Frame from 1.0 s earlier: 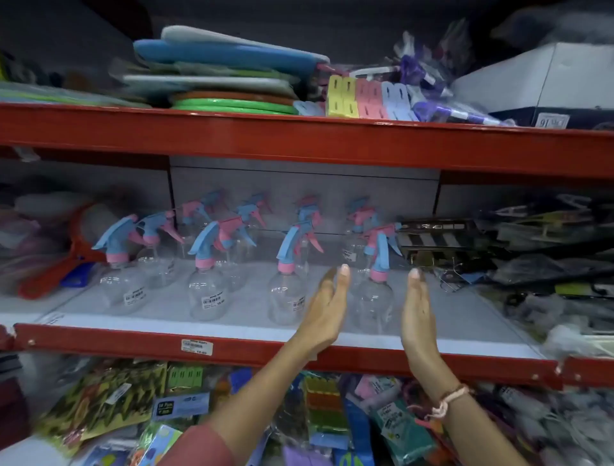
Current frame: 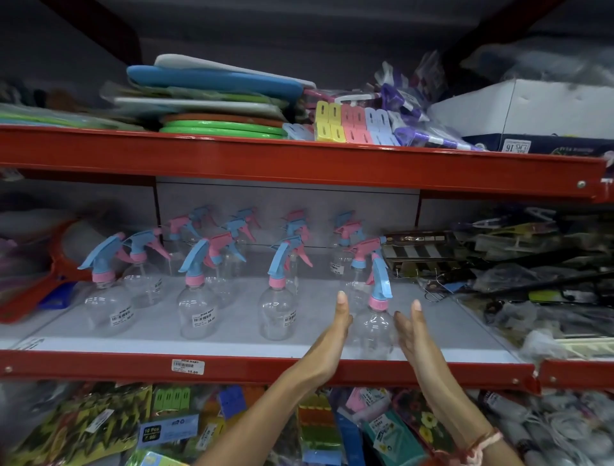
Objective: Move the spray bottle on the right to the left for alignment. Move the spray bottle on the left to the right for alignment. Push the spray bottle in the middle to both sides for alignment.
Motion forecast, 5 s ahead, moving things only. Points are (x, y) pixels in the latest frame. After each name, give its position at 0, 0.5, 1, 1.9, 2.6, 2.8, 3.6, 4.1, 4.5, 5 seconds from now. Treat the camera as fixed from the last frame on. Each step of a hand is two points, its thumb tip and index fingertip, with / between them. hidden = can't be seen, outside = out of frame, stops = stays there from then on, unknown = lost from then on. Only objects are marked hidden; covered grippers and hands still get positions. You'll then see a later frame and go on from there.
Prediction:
clear spray bottle with blue and pink trigger: (278, 299) (278, 299) (274, 304) (274, 313) stops
clear spray bottle with blue and pink trigger: (197, 297) (197, 297) (197, 297) (197, 297) (191, 305) (186, 310) (181, 311) stops
clear spray bottle with blue and pink trigger: (107, 293) (107, 293) (107, 293) (107, 293) (107, 293) (107, 293) (104, 293) (92, 306) (105, 305) (74, 309)
left hand: (345, 296)/(353, 309) (241, 285)/(258, 285) (237, 277)/(254, 288) (127, 287)/(168, 297) (119, 279)/(171, 305) (115, 286)/(167, 309) (4, 264)/(65, 286) outside/(65, 302) outside/(62, 325) outside/(27, 320)
right hand: (414, 304)/(392, 309) (327, 293)/(314, 286) (297, 285)/(294, 292) (234, 285)/(216, 290) (197, 288)/(209, 293) (191, 295)/(204, 299) (92, 281)/(120, 283) (80, 295)/(113, 302) (109, 276)/(133, 280) (90, 289)/(115, 297)

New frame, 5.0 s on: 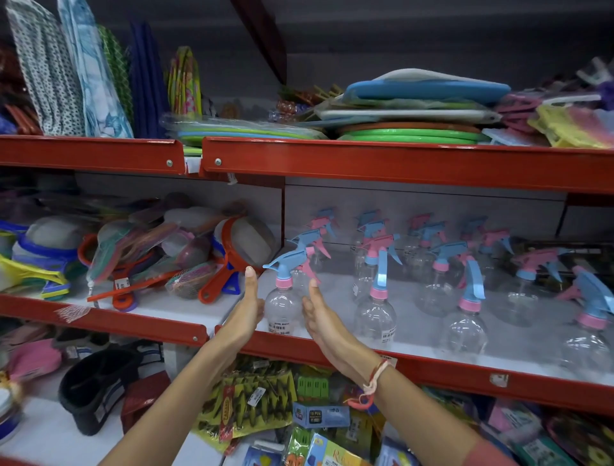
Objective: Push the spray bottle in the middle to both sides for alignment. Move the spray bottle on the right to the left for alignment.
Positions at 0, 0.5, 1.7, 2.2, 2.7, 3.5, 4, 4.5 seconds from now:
clear spray bottle with blue and pink trigger: (466, 321) (466, 321) (466, 321) (466, 321) (466, 321) (480, 324) (486, 325) (486, 325)
left hand: (258, 265)/(267, 304) (253, 280)/(273, 286) (358, 282)/(357, 301) (366, 297)/(380, 311) (438, 306)/(452, 328) (474, 288)/(471, 327) (486, 314)/(492, 326) (579, 329)/(565, 342)
right hand: (311, 281)/(306, 289) (339, 291)/(317, 295) (417, 297)/(393, 303) (449, 303)/(409, 310) (540, 298)/(503, 309) (526, 312)/(486, 319) (598, 325)/(537, 328) outside/(589, 318)

